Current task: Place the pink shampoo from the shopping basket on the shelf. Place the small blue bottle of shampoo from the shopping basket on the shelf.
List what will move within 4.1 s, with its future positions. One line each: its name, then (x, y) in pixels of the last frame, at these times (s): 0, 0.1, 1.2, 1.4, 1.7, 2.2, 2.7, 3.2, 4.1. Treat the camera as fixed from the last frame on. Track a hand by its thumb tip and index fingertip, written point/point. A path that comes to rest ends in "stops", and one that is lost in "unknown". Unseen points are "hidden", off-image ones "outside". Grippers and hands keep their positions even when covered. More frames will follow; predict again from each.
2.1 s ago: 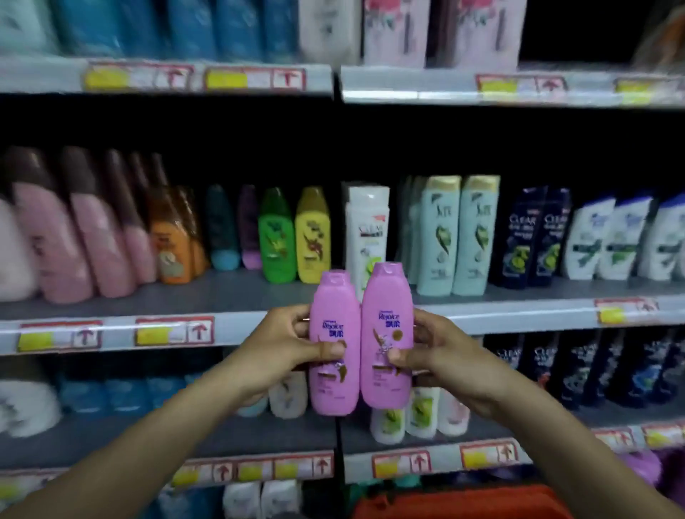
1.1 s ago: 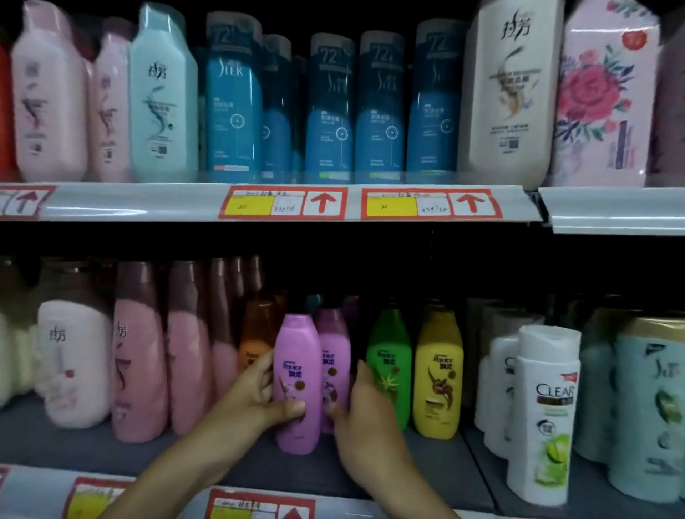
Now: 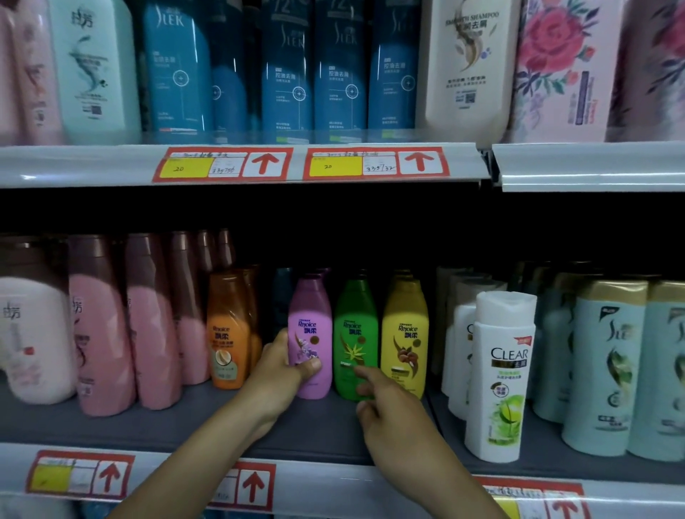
pink Rejoice shampoo bottle: hidden hidden outside outside outside outside outside outside (261, 357)
yellow shampoo bottle: hidden hidden outside outside outside outside outside outside (185, 360)
left hand: (320, 364)/(319, 339) (320, 365)/(319, 340) outside outside outside outside outside outside (184, 377)/(203, 336)
right hand: (360, 391)/(348, 350) (358, 393)/(347, 350) outside outside outside outside outside outside (256, 377)/(264, 340)

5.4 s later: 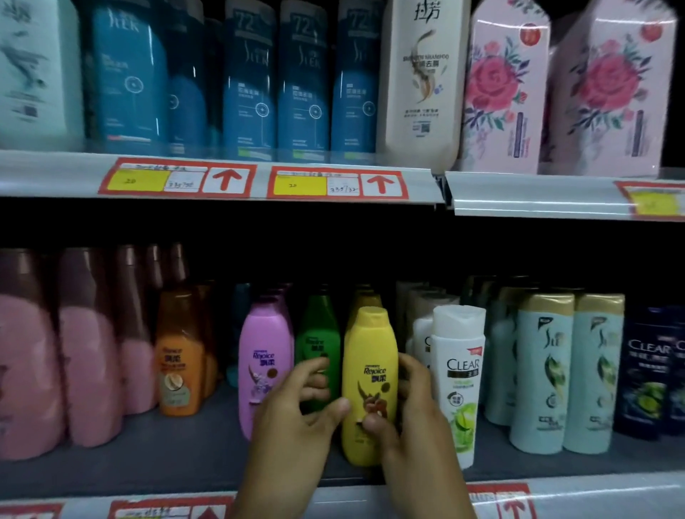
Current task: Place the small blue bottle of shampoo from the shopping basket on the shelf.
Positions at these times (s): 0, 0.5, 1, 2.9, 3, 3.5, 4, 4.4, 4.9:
yellow shampoo bottle: (369, 385) (375, 368) stops
orange shampoo bottle: hidden hidden hidden outside outside outside outside outside (197, 423)
orange shampoo bottle: hidden hidden hidden outside outside outside outside outside (300, 455)
left hand: (345, 403)/(334, 363) (363, 415)/(358, 372) outside/(380, 469) outside outside outside outside outside/(390, 492) (186, 410)/(210, 374)
right hand: (366, 418)/(385, 350) (379, 382)/(395, 333) outside/(439, 440) outside outside outside outside outside/(423, 495) (282, 439)/(298, 386)

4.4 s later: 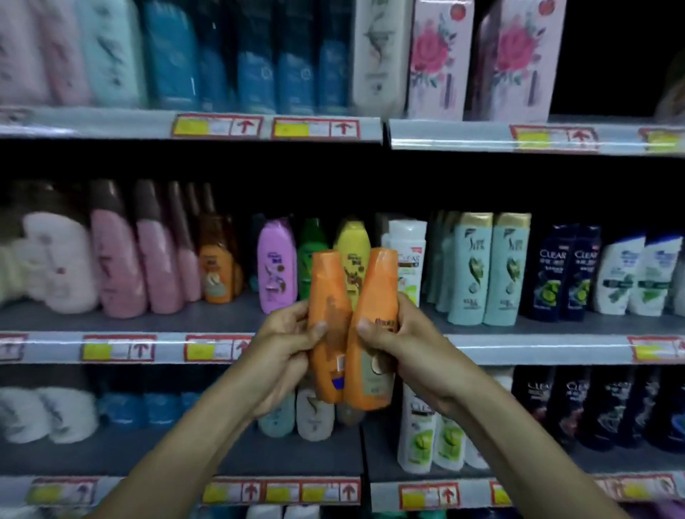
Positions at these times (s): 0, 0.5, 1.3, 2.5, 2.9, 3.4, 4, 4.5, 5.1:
orange shampoo bottle: (330, 326) (240, 280) (203, 269) (207, 259) stops
orange shampoo bottle: (374, 330) (295, 288) (247, 269) (211, 259) (198, 269) (190, 266) (184, 264) stops
left hand: (327, 326)/(340, 305) (224, 272)/(237, 257) (220, 271)/(193, 228) (223, 319)/(212, 281) (181, 306)/(191, 279) (165, 298)/(178, 278) (164, 295)/(171, 278) (243, 294)/(246, 282) outside/(485, 514)
right hand: (353, 319)/(355, 300) (281, 283)/(291, 260) (218, 265)/(261, 226) (195, 269)/(213, 232) (200, 299)/(210, 276) (194, 296)/(210, 285) (204, 298)/(221, 269) (284, 294)/(286, 285) outside/(550, 516)

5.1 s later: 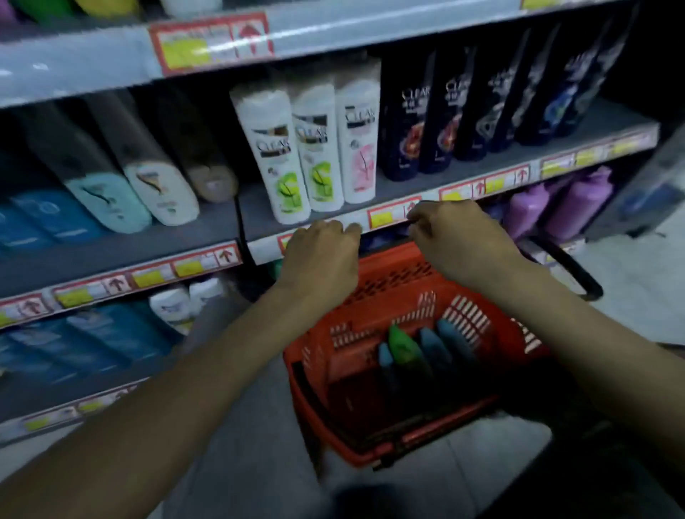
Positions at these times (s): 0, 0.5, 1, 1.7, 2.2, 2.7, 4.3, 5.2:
green shampoo bottle: (409, 358) (409, 358) (405, 349) (409, 289) (202, 71) outside outside outside
left hand: (350, 248)/(349, 235) (379, 352)/(382, 360) (393, 367)/(393, 370) (402, 308)/(395, 292) (201, 133)/(176, 86) outside (0, 24)/outside (392, 319)/(390, 317)
right hand: (410, 222)/(410, 219) (424, 332)/(432, 334) (412, 357)/(417, 355) (420, 306)/(419, 290) (238, 123)/(232, 81) outside (75, 25)/outside (442, 317)/(440, 312)

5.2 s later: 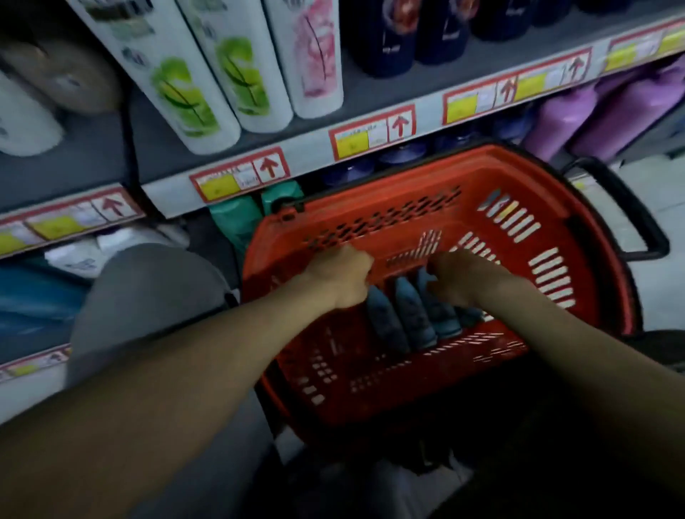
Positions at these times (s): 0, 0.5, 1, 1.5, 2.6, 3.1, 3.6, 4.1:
small blue shampoo bottle: (386, 321) (386, 321) (379, 324) (364, 303) hidden hidden hidden hidden
small blue shampoo bottle: (414, 314) (414, 314) (404, 315) (390, 304) hidden hidden hidden hidden
left hand: (363, 282)/(361, 277) (359, 306)/(355, 309) (376, 324)/(369, 315) (361, 308)/(362, 295) unknown

